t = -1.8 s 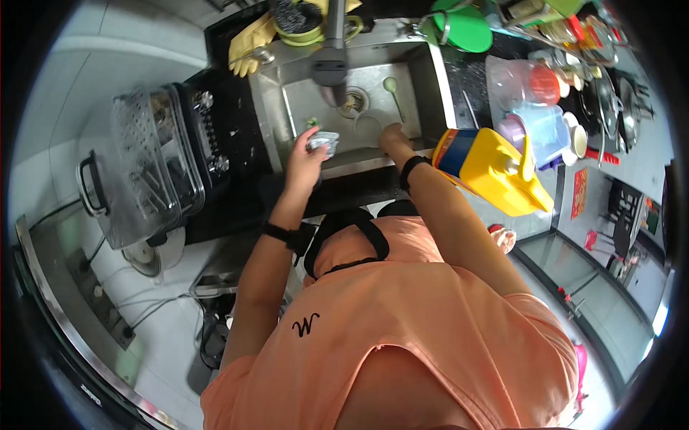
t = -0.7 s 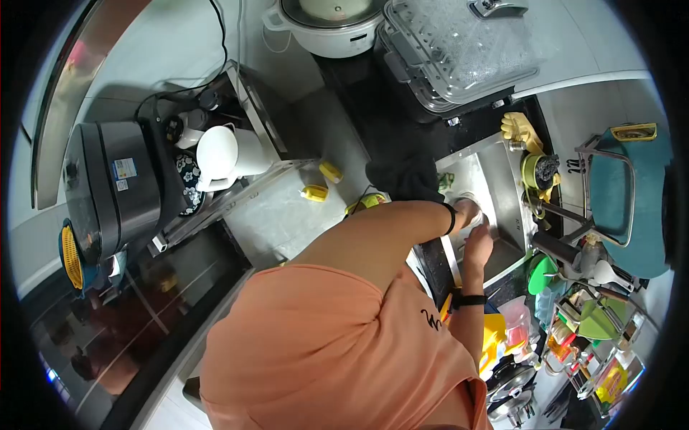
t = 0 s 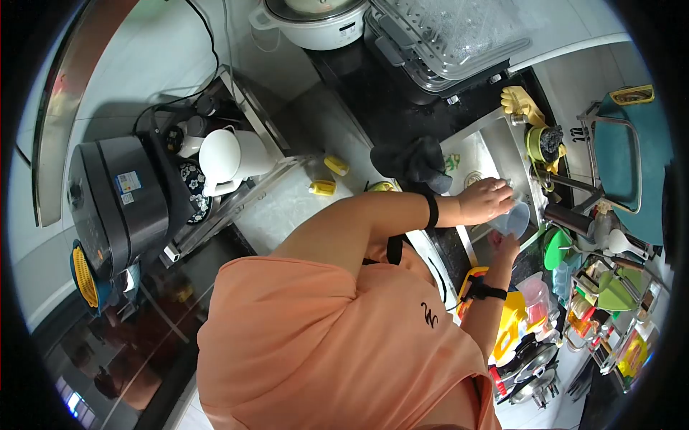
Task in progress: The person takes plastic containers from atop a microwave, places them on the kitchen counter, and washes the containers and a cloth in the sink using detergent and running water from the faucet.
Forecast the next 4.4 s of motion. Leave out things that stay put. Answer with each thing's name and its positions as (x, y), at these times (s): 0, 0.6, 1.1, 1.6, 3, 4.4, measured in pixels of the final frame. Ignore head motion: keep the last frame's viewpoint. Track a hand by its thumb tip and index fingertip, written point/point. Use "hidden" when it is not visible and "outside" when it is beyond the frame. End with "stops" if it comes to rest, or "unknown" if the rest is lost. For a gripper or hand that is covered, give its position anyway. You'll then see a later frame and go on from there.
clear plastic jug: (510, 218) (516, 208) (502, 197) (516, 200) (492, 215) (485, 190)
left hand: (497, 213)/(508, 205) (515, 206)/(529, 198) (506, 157)/(509, 166) (497, 207)/(519, 179) (535, 182)/(521, 190) (545, 191)/(551, 185)
right hand: (509, 227)/(504, 224) (509, 218)/(506, 211) (501, 219)/(501, 209) (534, 222)/(524, 208) (495, 217)/(488, 213) (487, 205)/(488, 200)

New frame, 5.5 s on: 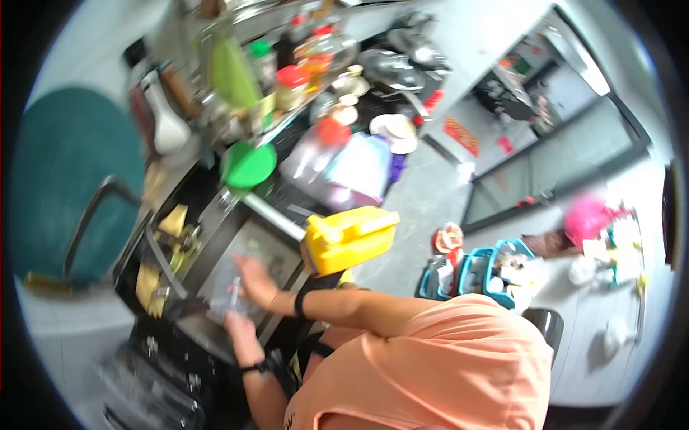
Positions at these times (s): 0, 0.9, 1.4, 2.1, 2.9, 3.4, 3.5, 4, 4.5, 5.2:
clear plastic jug: (229, 292) (220, 315) (231, 290) (230, 288) (227, 292) (227, 290) (228, 294) (228, 280) (236, 286) (254, 276)
left hand: (227, 293)/(232, 285) (204, 328)/(210, 312) (244, 291)/(234, 275) (251, 308)/(241, 298) (246, 313)/(233, 297) (253, 313)/(246, 298) (237, 309)/(232, 299) (244, 310)/(237, 298) (234, 299)/(231, 299) (226, 325)/(227, 325)
right hand: (233, 284)/(236, 254) (211, 310)/(203, 278) (226, 269)/(236, 258) (228, 267)/(237, 255) (223, 272)/(230, 260) (223, 269)/(230, 257) (223, 275)/(230, 262) (231, 259)/(236, 255) (234, 268)/(235, 261) (254, 258)/(263, 248)

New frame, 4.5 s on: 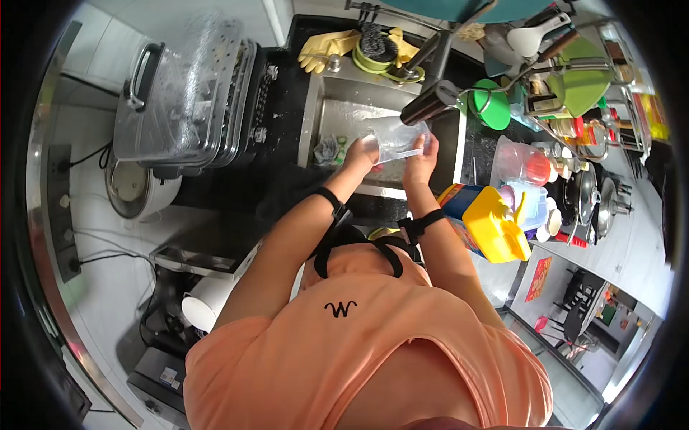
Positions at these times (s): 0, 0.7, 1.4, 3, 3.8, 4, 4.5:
clear plastic jug: (397, 140) (407, 153) (398, 154) (371, 152) (376, 150) (374, 145) (375, 139)
green and white dishcloth: (329, 150) (335, 147) hidden hidden hidden hidden (378, 145)
left hand: (383, 143)/(376, 139) (335, 144)/(333, 145) (343, 154)/(345, 151) (374, 144)/(383, 149) (371, 155)/(378, 152) (378, 152)/(383, 142) (369, 146)/(370, 131)
right hand: (421, 132)/(423, 130) (429, 147)/(438, 151) (430, 153)/(420, 152) (392, 141)/(393, 136) (400, 139)/(400, 135) (400, 130)/(400, 126) (405, 129)/(398, 127)

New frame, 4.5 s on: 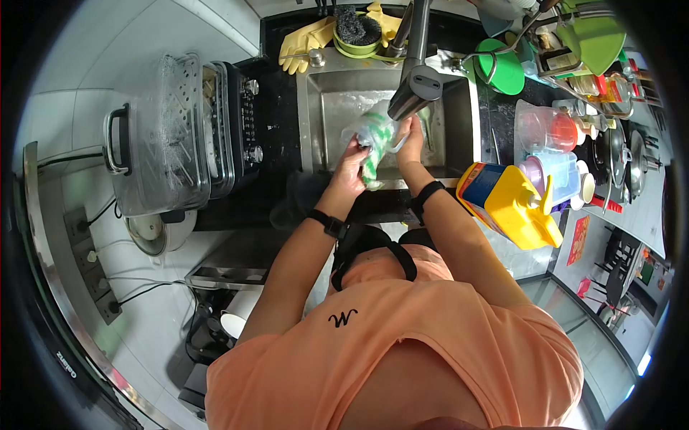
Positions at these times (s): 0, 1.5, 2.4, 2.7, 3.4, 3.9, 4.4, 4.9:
clear plastic jug: (377, 131) (387, 119) (362, 131) (363, 121) (388, 131) (381, 118) (349, 136) (367, 127)
green and white dishcloth: (376, 143) (401, 125) (344, 158) (350, 156) hidden hidden (371, 157) (371, 157)
metal faucet handle: (452, 62) (452, 62) (452, 62) (452, 62) (452, 62) (452, 62) (443, 72) (466, 68)
left hand: (370, 143)/(369, 125) (390, 128)/(391, 113) (341, 135)/(355, 136) (350, 132)/(357, 128) (384, 129)/(388, 126) (382, 117)/(387, 113) (348, 137)/(349, 133) (350, 136)/(353, 135)
right hand: (408, 113)/(401, 112) (393, 136)/(390, 138) (390, 125)/(372, 137) (389, 120)/(375, 121) (420, 125)/(426, 112) (391, 126)/(391, 110) (448, 79)/(477, 70) (413, 78)/(437, 56)

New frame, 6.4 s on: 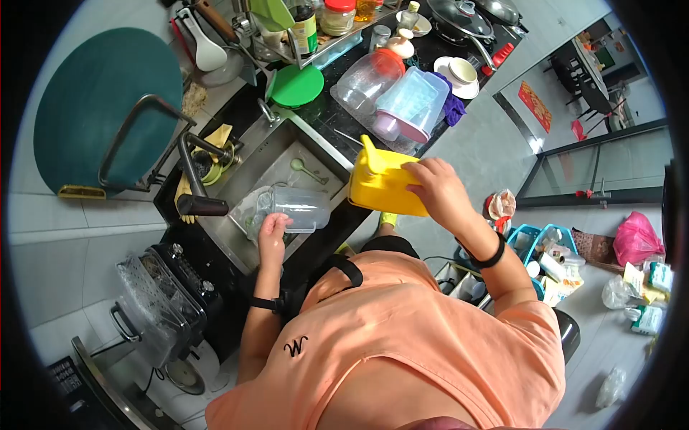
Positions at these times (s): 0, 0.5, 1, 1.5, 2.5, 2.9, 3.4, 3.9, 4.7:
clear plastic jug: (296, 210) (338, 190) (368, 191) stops
yellow detergent bottle: (389, 181) (459, 213) (450, 208) (445, 202) (444, 210) stops
dark gray cloth: (292, 290) (292, 290) (292, 290) (292, 290) (292, 290) (262, 266) (251, 214) (270, 213) (244, 214)
metal faucet handle: (269, 116) (269, 116) (269, 116) (269, 116) (269, 116) (269, 116) (258, 126) stops
left hand: (281, 214)/(286, 214) (335, 196)/(336, 197) (387, 196)/(385, 194) (393, 200)/(389, 184) (292, 300)/(274, 297) (258, 274)/(242, 274) (224, 204)/(233, 204) (240, 202)/(246, 196) (257, 225)/(251, 215)
right hand: (415, 184)/(411, 165) (479, 208)/(483, 196) (463, 205)/(463, 204) (457, 200)/(456, 201) (487, 223)/(481, 223) (313, 212)/(307, 213) (228, 136)/(238, 133) (233, 133)/(245, 135) (251, 193)/(239, 208)

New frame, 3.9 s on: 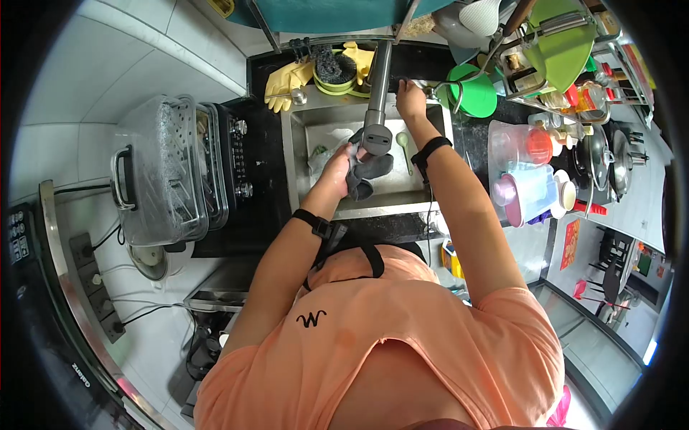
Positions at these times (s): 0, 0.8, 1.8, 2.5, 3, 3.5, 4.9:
dark gray cloth: (366, 171) (347, 155) (350, 157) (352, 161) (359, 142) (378, 174) (347, 162)
left hand: (353, 141)/(361, 140) (366, 185)/(369, 172) (374, 155)/(375, 154) (325, 149)/(336, 143) (377, 161)/(369, 151) (362, 153)/(357, 155) (355, 167)/(357, 165)
right hand: (399, 77)/(403, 86) (369, 142)/(348, 146) (359, 164)/(361, 148) (360, 159)/(355, 149) (379, 137)/(361, 142) (370, 149)/(359, 150) (404, 116)/(397, 110)

